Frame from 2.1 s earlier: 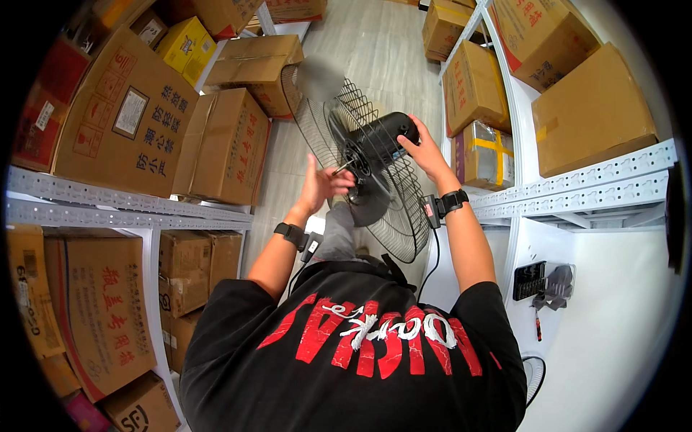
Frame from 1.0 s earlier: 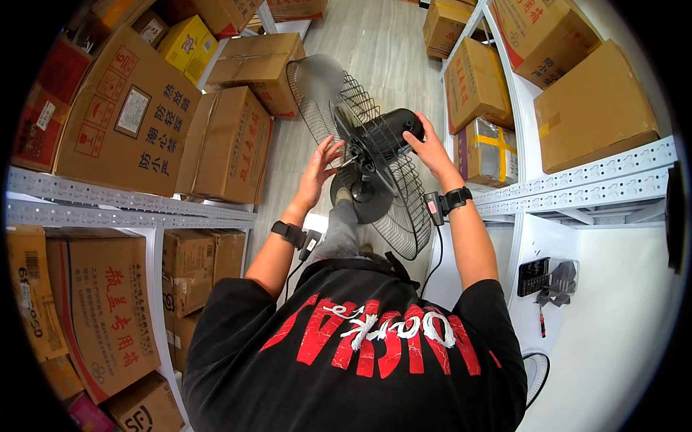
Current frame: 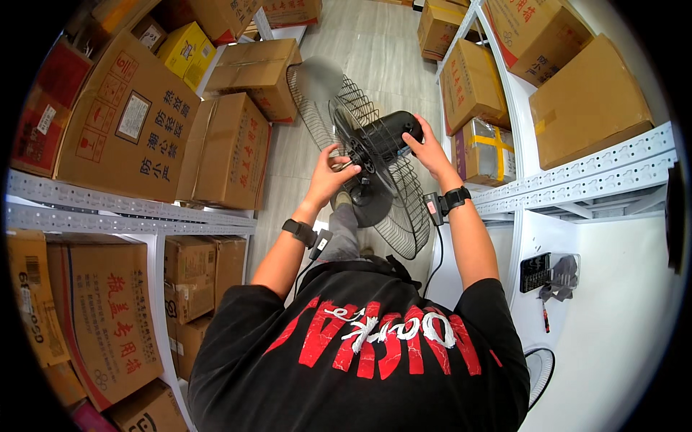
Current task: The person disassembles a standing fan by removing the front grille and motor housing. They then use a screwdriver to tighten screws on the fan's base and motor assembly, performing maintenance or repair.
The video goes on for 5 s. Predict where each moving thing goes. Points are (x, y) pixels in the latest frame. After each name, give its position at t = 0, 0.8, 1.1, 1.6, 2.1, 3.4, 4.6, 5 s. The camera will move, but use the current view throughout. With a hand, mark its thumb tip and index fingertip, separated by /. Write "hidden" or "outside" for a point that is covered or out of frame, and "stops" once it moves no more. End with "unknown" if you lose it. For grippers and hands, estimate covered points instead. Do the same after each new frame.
black plastic ring nut: (355, 159) (321, 184) (327, 184) (382, 280) (426, 377) (504, 388) (504, 399) (504, 399)
black wire rear fan grille: (358, 157) (358, 157) (358, 157) (358, 157) (358, 157) (358, 157) (382, 146) (382, 146)
left hand: (358, 167)/(341, 148) (337, 192)/(325, 172) (338, 199)/(334, 176) (380, 291)/(390, 287) (426, 382)/(427, 381) (401, 295)/(394, 302) (297, 104)/(287, 80) (313, 97)/(317, 85)
right hand: (403, 134)/(415, 117) (412, 135)/(425, 115) (453, 167)/(459, 148) (393, 321)/(420, 293) (415, 396)/(441, 382) (503, 391)/(514, 385) (422, 241)/(444, 230) (432, 242)/(435, 239)

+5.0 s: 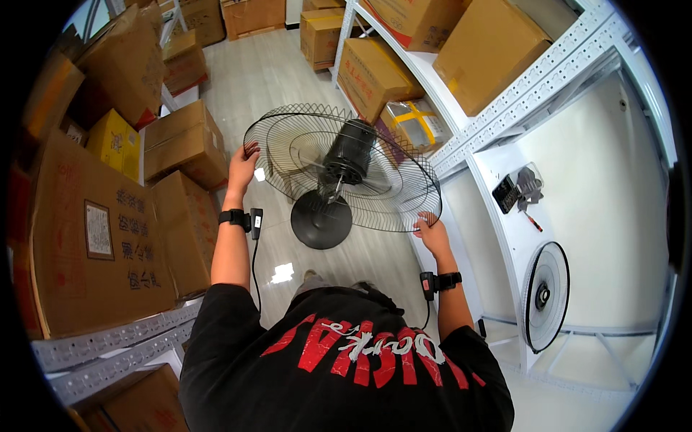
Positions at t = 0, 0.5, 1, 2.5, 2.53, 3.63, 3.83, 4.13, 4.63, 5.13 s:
black wire rear fan grille: (343, 170) (347, 201) (483, 274) (554, 296) (553, 296) (543, 294) stops
left hand: (259, 155)/(256, 143) (253, 193)/(246, 178) (387, 242)/(386, 218) (543, 258)/(546, 245) (542, 258)/(545, 246) (529, 253)/(529, 235) (519, 248)/(519, 239) (460, 261)/(459, 264) (360, 286)/(364, 294) (271, 306)/(278, 305)
right hand: (419, 221)/(418, 217) (430, 239)/(427, 237) (504, 318)/(511, 309) (552, 336)/(556, 334) (552, 336)/(556, 334) (546, 335)/(549, 332) (546, 340)/(549, 338) (542, 342)/(544, 336) (498, 301)/(489, 301) (392, 270)/(386, 264)

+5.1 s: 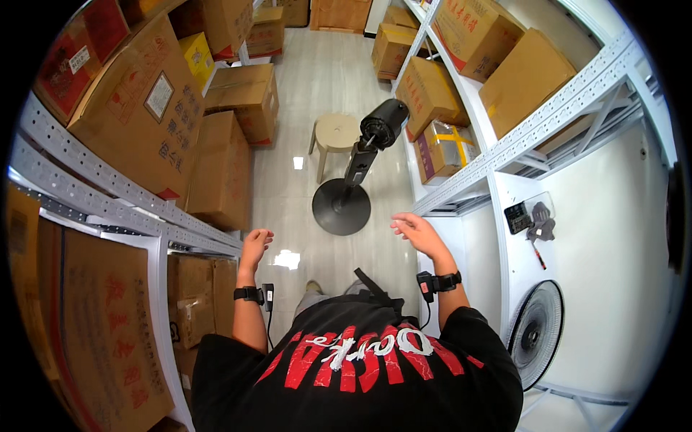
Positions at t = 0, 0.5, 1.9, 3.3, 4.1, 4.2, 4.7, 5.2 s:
left hand: (265, 231)/(271, 234) (323, 145)/(324, 147) (362, 128)/(356, 133) (376, 101)/(375, 92) (354, 100)/(355, 89) (342, 103)/(340, 93) (325, 130)/(323, 128) (325, 136)/(320, 135)
right hand: (398, 223)/(393, 220) (402, 143)/(410, 141) (392, 116)/(391, 119) (389, 122)/(377, 135) (469, 176)/(463, 176) (496, 202)/(492, 202) (518, 246)/(522, 254) (518, 248)/(520, 256)

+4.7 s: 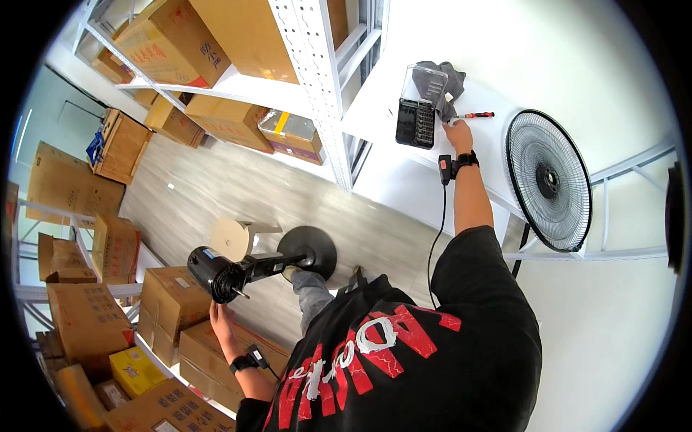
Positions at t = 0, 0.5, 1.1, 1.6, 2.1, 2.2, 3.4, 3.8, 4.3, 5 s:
red and black screwdriver: (477, 116) (477, 116) (477, 116) (477, 116) (477, 116) (477, 116) hidden (490, 78) (313, 287) (313, 303)
thin black screwdriver extension shaft: (451, 122) (452, 123) (450, 129) (451, 136) (459, 144) (461, 144) (450, 139) stops
left hand: (219, 303)/(216, 296) (225, 305)/(223, 301) (230, 306)/(228, 302) (230, 303)/(230, 298) (234, 297)/(235, 293) (234, 296)/(235, 292) (235, 304)/(241, 306) (221, 305)/(231, 305) (260, 338)/(274, 327) (275, 328)/(289, 323)
right hand: (445, 125)/(457, 122) (447, 126)/(457, 127) (451, 142)/(461, 145) (451, 141)/(454, 147) (456, 154)/(457, 157) (456, 154)/(457, 156) (489, 110)/(491, 111) (473, 101)/(477, 86) (284, 323)/(283, 319) (327, 334)/(315, 330)

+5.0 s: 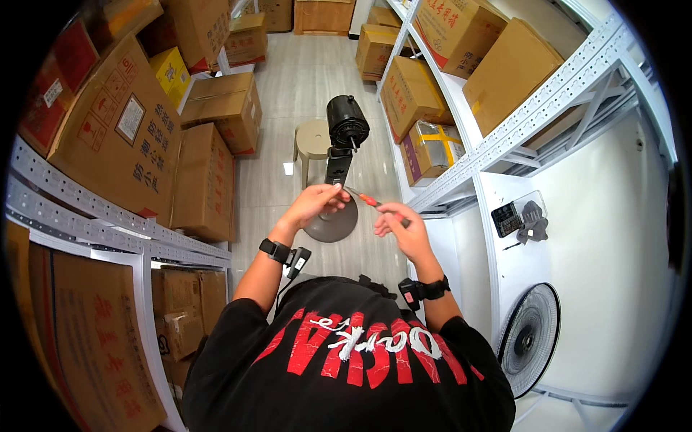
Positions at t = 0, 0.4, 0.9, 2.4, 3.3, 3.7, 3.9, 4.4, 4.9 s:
red and black screwdriver: (378, 205) (442, 243) (419, 225) (369, 145) (362, 145) (362, 144) (362, 142) (364, 144) (369, 144)
left hand: (335, 185)/(341, 197) (305, 300)/(306, 303) (295, 304)/(296, 304) (337, 128)/(347, 113) stops
right hand: (386, 219)/(379, 208) (447, 251)/(437, 246) (422, 230)/(415, 228) (368, 158)/(370, 151) (364, 158)/(357, 165) (367, 151)/(360, 166) (365, 153)/(370, 165) (371, 150)/(365, 162) (366, 152)/(372, 158)

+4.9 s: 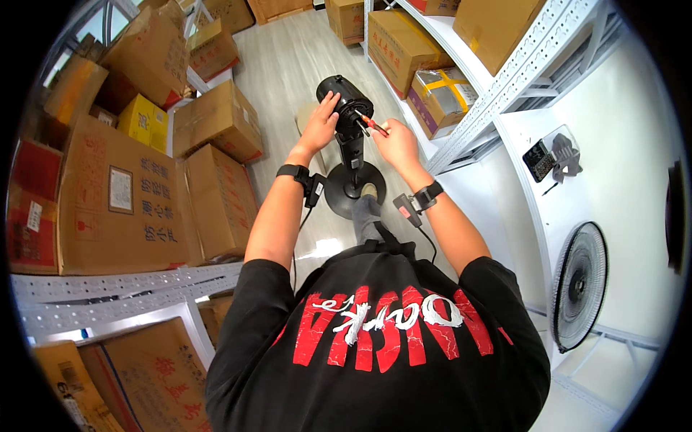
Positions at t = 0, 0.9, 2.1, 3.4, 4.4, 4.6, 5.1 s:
left hand: (335, 114)/(337, 94) (349, 118)/(351, 129) (361, 117)/(362, 128) (365, 121)/(370, 131) (341, 122)/(338, 94) stops

